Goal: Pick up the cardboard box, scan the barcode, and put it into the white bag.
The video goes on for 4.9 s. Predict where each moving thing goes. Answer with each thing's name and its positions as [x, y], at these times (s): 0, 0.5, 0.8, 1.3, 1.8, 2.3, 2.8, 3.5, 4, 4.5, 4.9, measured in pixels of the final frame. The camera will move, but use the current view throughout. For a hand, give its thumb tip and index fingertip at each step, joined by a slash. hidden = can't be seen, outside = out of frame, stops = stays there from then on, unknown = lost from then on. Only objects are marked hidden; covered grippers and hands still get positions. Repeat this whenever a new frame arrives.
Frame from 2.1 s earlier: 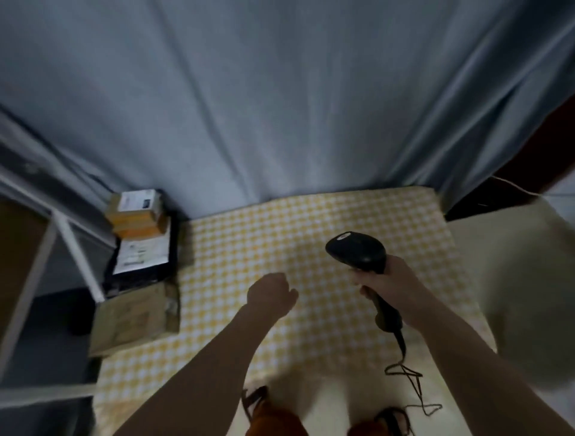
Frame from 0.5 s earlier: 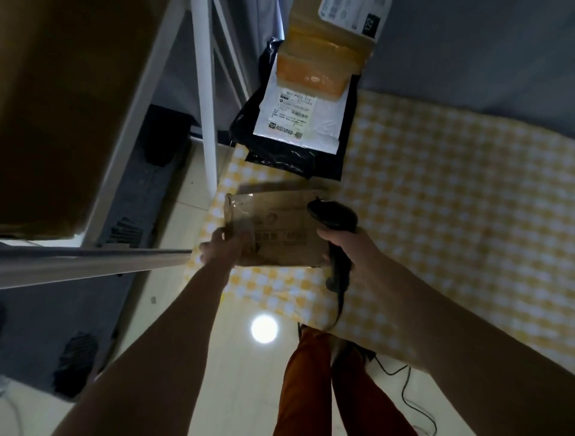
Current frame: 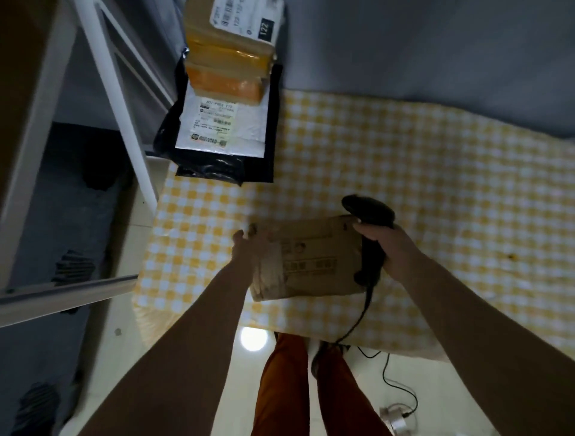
black barcode scanner: [371, 220] [419, 228] [423, 241] [541, 252] hidden hidden hidden hidden hidden hidden hidden
large flat cardboard box labeled 070: [305, 258] [332, 224] [336, 236] [422, 201] hidden hidden hidden hidden hidden outside hidden
left hand: [272, 226]/[251, 233] [274, 203]/[275, 227] [307, 230]/[303, 239] [414, 299]/[362, 235] unknown
right hand: [350, 226]/[351, 227] [391, 237]/[397, 228] [394, 252]/[402, 244] [497, 261]/[497, 235] unknown

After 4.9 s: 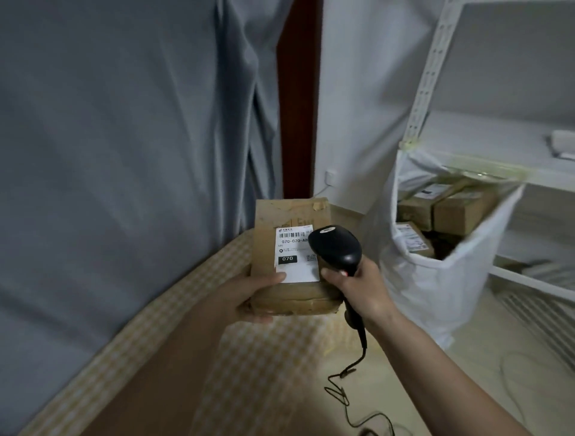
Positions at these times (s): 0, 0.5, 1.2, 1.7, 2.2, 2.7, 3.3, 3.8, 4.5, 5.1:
black barcode scanner: [340, 253] [476, 217] [478, 170] [457, 170] [458, 173] [398, 213] [213, 313] outside outside outside
large flat cardboard box labeled 070: [293, 257] [422, 225] [436, 185] [419, 184] stops
left hand: [288, 278]/[277, 269] [413, 234]/[399, 230] [427, 184]/[425, 191] [421, 196]/[411, 200] [407, 194]/[402, 197] [352, 247]/[338, 239] [171, 395]/[146, 390] outside outside outside
right hand: [319, 271]/[324, 258] [459, 226]/[462, 217] [463, 176]/[466, 172] [446, 177]/[449, 171] [445, 184]/[449, 176] [388, 229]/[396, 227] [207, 344]/[212, 338] outside outside outside

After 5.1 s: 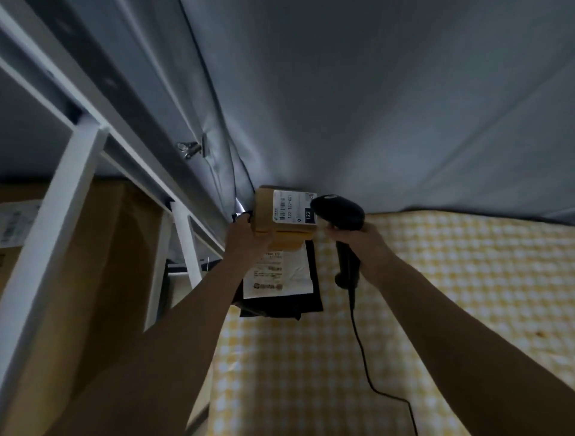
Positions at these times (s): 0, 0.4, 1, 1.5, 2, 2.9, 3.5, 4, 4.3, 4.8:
black barcode scanner: [341, 218] [322, 217] [450, 350] outside outside hidden hidden hidden outside outside
small cardboard box labeled 122: [285, 211] [287, 212] [354, 281] [472, 371] outside outside outside outside outside outside
left hand: [274, 232]/[264, 225] [282, 219]/[263, 212] [352, 294]/[333, 261] outside/[498, 359] outside outside outside outside outside outside
right hand: [325, 234]/[327, 231] [305, 227]/[305, 220] [418, 365]/[431, 359] outside outside unknown

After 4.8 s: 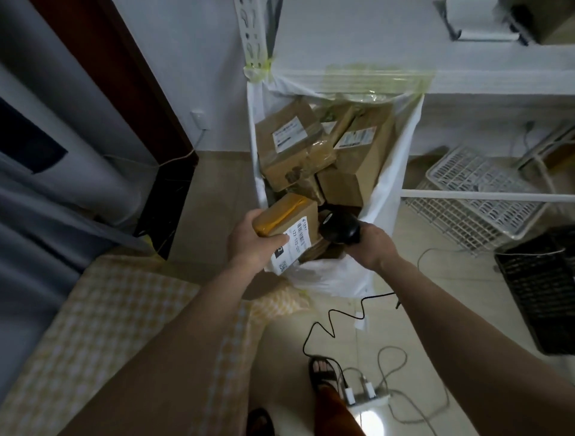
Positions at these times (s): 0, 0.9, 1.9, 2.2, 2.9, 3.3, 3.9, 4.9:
black barcode scanner: [341, 228] [392, 246] [409, 245] [410, 243] [406, 238] [398, 237] [378, 221] outside
small cardboard box labeled 122: [287, 231] [401, 199] [408, 217] [403, 215] [403, 215] [403, 215] hidden hidden
long cardboard box with handwritten numbers: [358, 155] [358, 155] [390, 147] [420, 147] [441, 141] [441, 141] [441, 141] hidden
left hand: [286, 238]/[268, 213] [392, 218]/[381, 184] [393, 201]/[373, 186] [392, 197]/[400, 180] [381, 209]/[387, 192] [364, 272]/[363, 275] [349, 232]/[348, 237] outside
right hand: [346, 246]/[347, 233] [407, 256]/[403, 243] [422, 256]/[421, 249] [420, 255]/[421, 247] [417, 253]/[416, 244] [410, 249]/[407, 241] [384, 238]/[385, 231] outside

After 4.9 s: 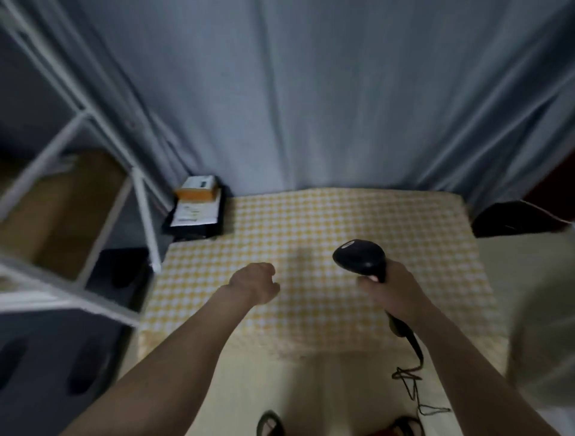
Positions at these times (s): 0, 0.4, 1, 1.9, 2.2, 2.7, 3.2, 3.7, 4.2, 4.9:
black barcode scanner: [364, 263] [221, 268] [181, 216] [191, 169] [192, 170] [190, 177] [183, 166] [158, 114] [157, 110] [219, 135]
small orange-taped cardboard box labeled 010: [198, 188] [198, 188] [198, 188] [198, 188] [193, 189] [189, 196] [194, 173] [182, 128] [181, 121] [224, 155]
left hand: [279, 280]/[274, 267] [158, 312]/[157, 298] [142, 257]/[140, 251] [172, 194]/[171, 191] [183, 185]/[183, 186] [177, 187]/[166, 186] [182, 170]/[179, 169] [165, 141]/[156, 117] [164, 136]/[157, 112] [201, 155]/[204, 143]
right hand: [362, 281]/[365, 283] [218, 288]/[225, 287] [178, 230]/[183, 233] [188, 180]/[187, 178] [182, 178]/[185, 176] [180, 181]/[185, 187] [169, 171]/[175, 174] [148, 125]/[149, 126] [149, 123]/[147, 124] [208, 146]/[206, 141]

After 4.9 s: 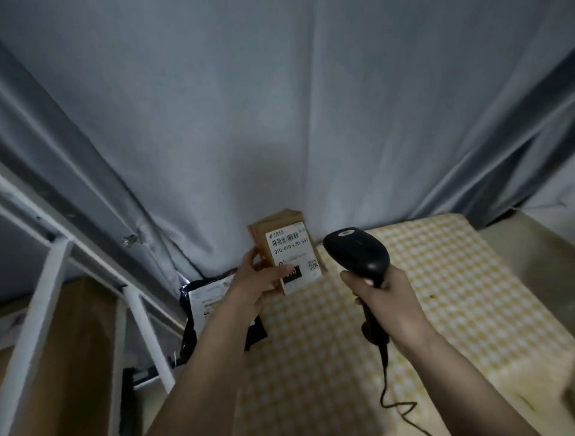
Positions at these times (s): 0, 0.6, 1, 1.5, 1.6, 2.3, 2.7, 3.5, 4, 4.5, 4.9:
black barcode scanner: [360, 259] [556, 325] outside outside outside outside outside outside outside outside outside
small orange-taped cardboard box labeled 010: [286, 251] [423, 282] outside outside outside outside outside outside outside outside outside
left hand: [294, 272]/[272, 248] [442, 308]/[426, 273] outside outside outside outside outside outside outside outside outside
right hand: [341, 274]/[344, 270] [525, 330]/[528, 326] outside outside outside outside outside outside outside outside outside

